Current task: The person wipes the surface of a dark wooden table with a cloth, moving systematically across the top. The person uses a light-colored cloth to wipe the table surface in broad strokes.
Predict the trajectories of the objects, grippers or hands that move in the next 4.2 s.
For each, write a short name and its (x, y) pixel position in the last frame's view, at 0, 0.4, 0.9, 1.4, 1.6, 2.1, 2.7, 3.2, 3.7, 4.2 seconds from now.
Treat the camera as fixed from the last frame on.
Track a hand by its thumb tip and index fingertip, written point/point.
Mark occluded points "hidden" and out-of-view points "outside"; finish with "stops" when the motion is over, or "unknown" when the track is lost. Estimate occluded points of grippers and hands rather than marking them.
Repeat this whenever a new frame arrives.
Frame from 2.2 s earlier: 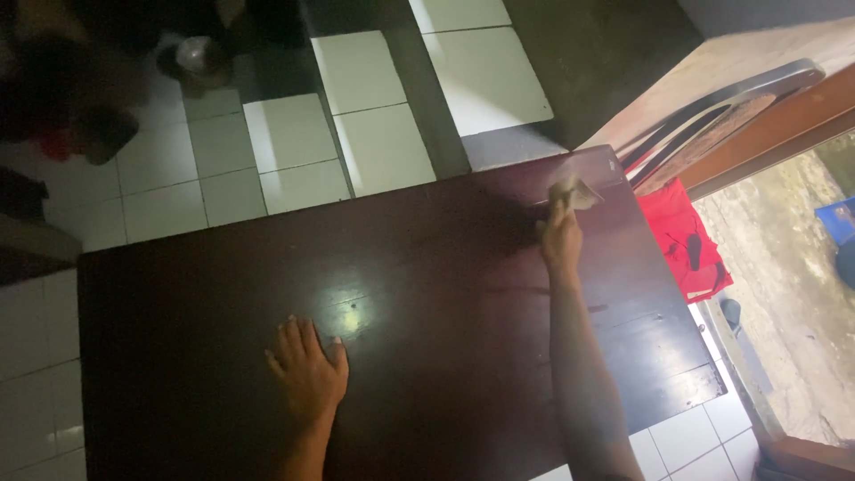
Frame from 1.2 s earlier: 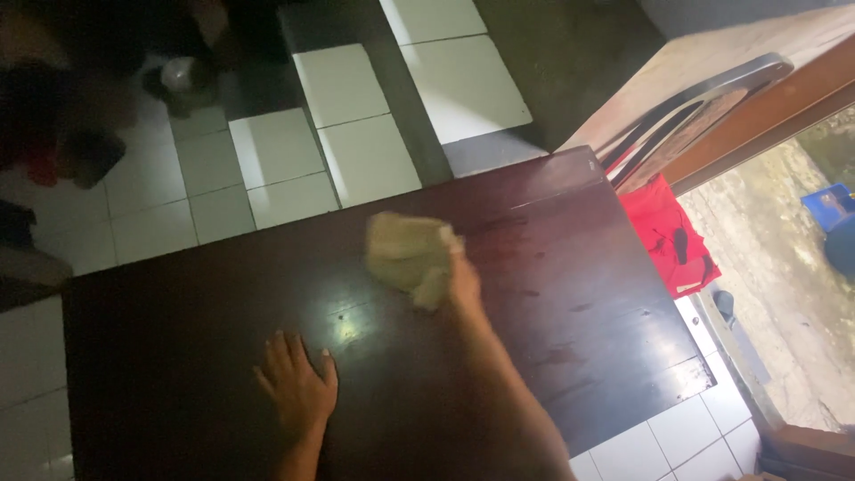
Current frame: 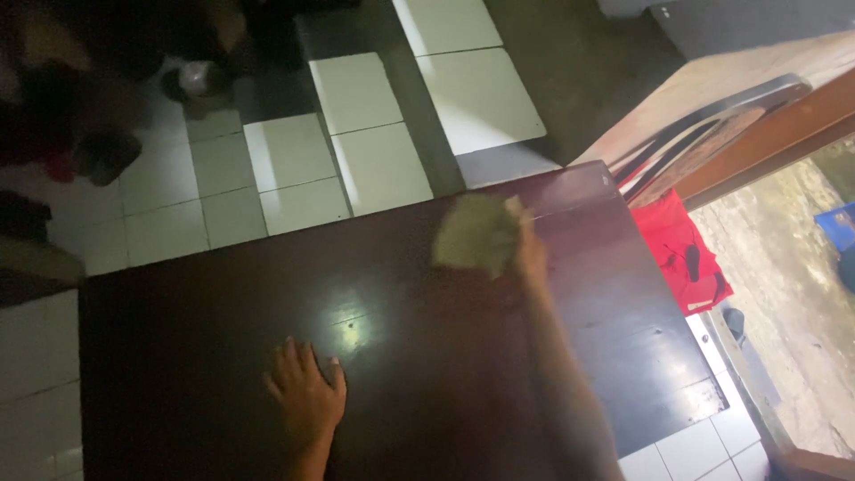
beige cleaning cloth: (478, 235) (502, 212) (371, 246) (518, 167) (475, 201) (333, 248) (498, 208) (365, 308) (368, 343) (326, 333)
left hand: (334, 361)/(305, 343) (337, 360)/(304, 339) (329, 365)/(299, 344) (334, 362)/(303, 343) (334, 361)/(303, 340) (332, 362)/(302, 344) (334, 360)/(304, 341) (330, 362)/(303, 346) (337, 401)/(375, 353) (297, 324)/(296, 317)
right hand: (528, 209)/(505, 229) (466, 225)/(483, 210) (346, 275)/(359, 272) (505, 176)/(512, 162) (438, 209)/(450, 195) (316, 266)/(311, 251) (477, 212)/(478, 203) (355, 291)/(368, 291) (374, 335)/(376, 323) (500, 333)/(508, 308)

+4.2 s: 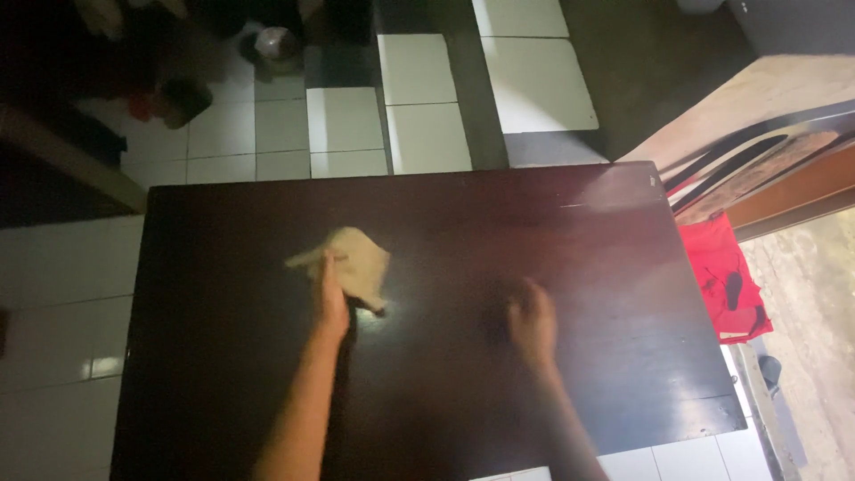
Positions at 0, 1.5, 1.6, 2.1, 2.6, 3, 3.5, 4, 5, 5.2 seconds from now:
beige cleaning cloth: (351, 266) (477, 250) (467, 232) (405, 182) (481, 220) (456, 247) (230, 246) (352, 236) (282, 200) (294, 199)
left hand: (328, 248)/(327, 248) (494, 253)/(512, 243) (456, 250)/(454, 225) (447, 184)/(430, 215) (522, 251)/(499, 231) (423, 238)/(440, 244) (275, 225)/(276, 257) (408, 237)/(400, 258) (334, 185)/(327, 211) (349, 184)/(326, 194)
right hand: (515, 301)/(528, 280) (549, 312)/(573, 295) stops

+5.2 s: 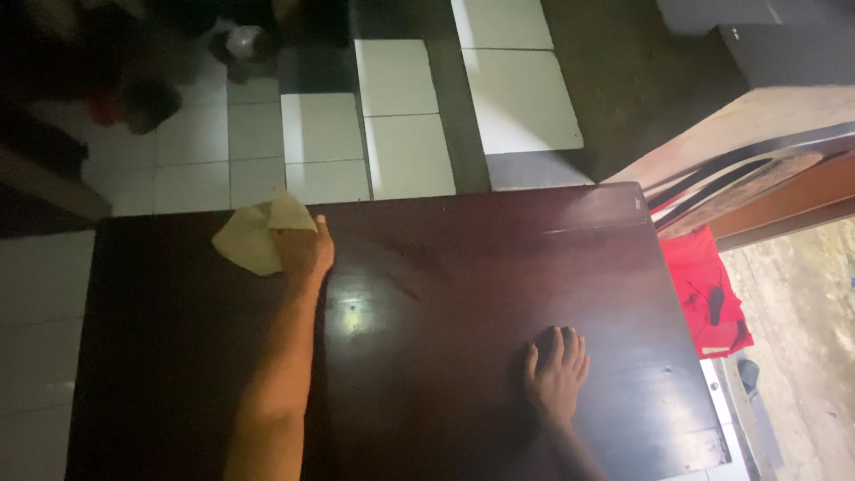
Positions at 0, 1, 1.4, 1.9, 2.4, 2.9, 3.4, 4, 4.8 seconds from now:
beige cleaning cloth: (263, 232) (313, 164) (369, 215) (458, 244) (360, 242) (332, 240) (453, 296) (99, 275) (156, 316)
left hand: (323, 216)/(299, 225) (350, 175)/(333, 167) (426, 220)/(402, 205) (505, 274)/(475, 256) (310, 226)/(346, 212) (387, 252)/(356, 237) (493, 311)/(477, 335) (132, 297)/(148, 286) (228, 291)/(211, 297)

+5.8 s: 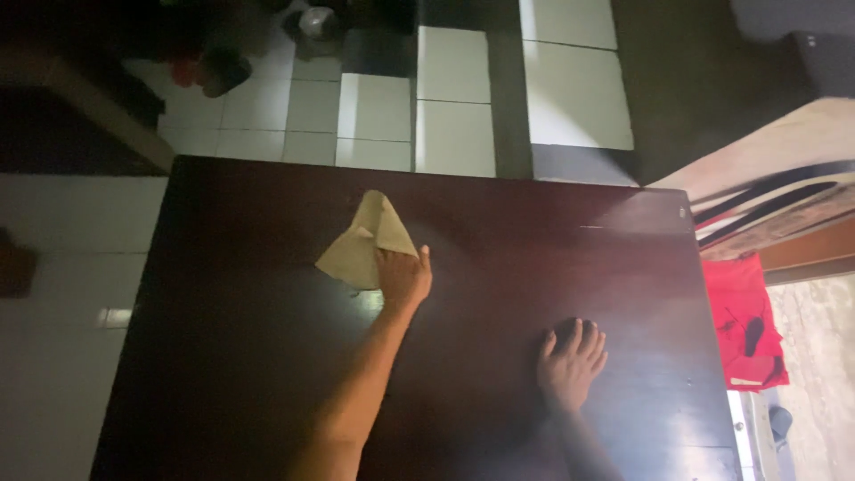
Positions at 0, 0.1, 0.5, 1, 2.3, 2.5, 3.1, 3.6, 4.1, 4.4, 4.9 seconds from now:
beige cleaning cloth: (365, 243) (390, 246) (556, 282) (540, 302) (554, 261) (502, 254) (561, 248) (501, 248) (458, 249) (571, 239) (416, 243)
left hand: (427, 245)/(414, 271) (451, 252)/(431, 263) (543, 263)/(546, 281) (519, 268)/(548, 279) (276, 317)/(251, 300) (278, 320)/(254, 299) stops
right hand: (551, 334)/(579, 322) (551, 337)/(579, 322) (550, 338)/(577, 323) (594, 321)/(548, 298) (517, 259)/(529, 267) (467, 255)/(479, 252) (583, 242)/(571, 234) (461, 254)/(470, 255) (498, 247)/(481, 247) (537, 247)/(543, 262) (379, 261)/(391, 258)

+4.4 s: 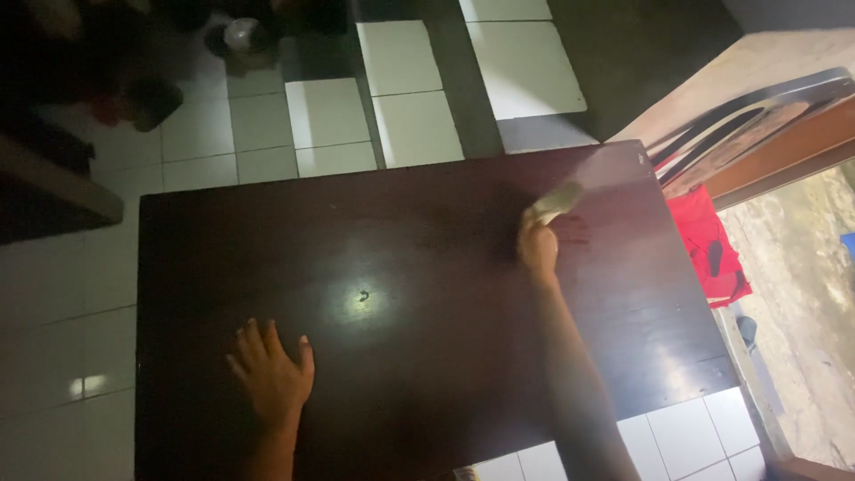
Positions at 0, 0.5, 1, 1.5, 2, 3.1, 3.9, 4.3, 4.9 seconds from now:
beige cleaning cloth: (556, 203) (413, 237) (511, 181) (395, 223) (443, 177) (275, 196) (344, 178) (282, 200) (114, 221)
left hand: (303, 340)/(267, 322) (303, 343)/(265, 324) (287, 348)/(257, 321) (288, 348)/(256, 322) (291, 349)/(258, 322) (288, 350)/(255, 325) (286, 348)/(250, 322) (308, 376)/(258, 328) (310, 385)/(249, 333)
right hand: (526, 217)/(534, 229) (381, 262)/(391, 257) (490, 193)/(497, 212) (368, 247)/(379, 225) (471, 173)/(470, 154) (256, 236)/(263, 195) (325, 186)/(328, 172) (251, 217)/(261, 191) (125, 204)/(145, 225)

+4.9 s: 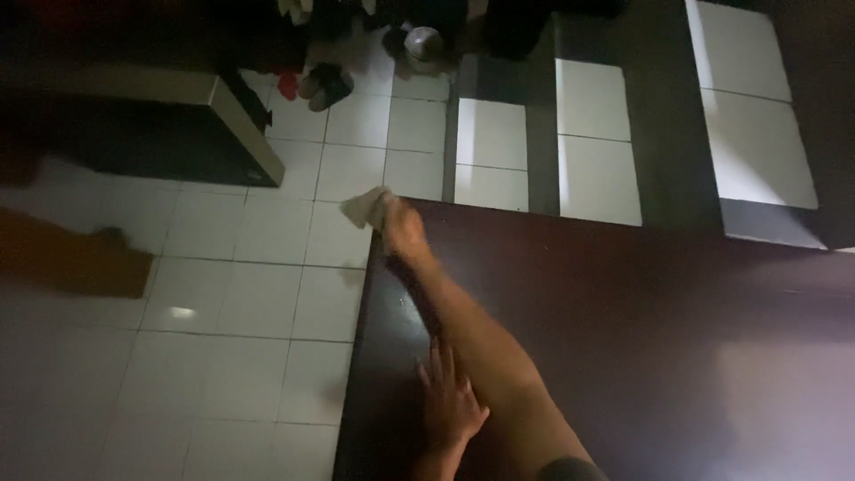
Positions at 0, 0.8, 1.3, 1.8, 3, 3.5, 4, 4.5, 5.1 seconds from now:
beige cleaning cloth: (369, 208) (390, 219) (379, 297) (645, 282) (460, 265) (455, 272) (584, 246) (484, 247) (466, 246)
left hand: (487, 408)/(453, 343) (493, 385)/(465, 348) (485, 388)/(469, 349) (447, 392)/(425, 361) (459, 402)/(423, 358) (446, 396)/(423, 365) stops
right hand: (389, 198)/(383, 216) (385, 256)/(378, 225) (400, 295)/(399, 297) (662, 283)/(655, 294) (420, 295)/(435, 280) (506, 254)/(478, 265) (546, 253)/(564, 243) (441, 266)/(459, 259) (519, 226)/(492, 229)

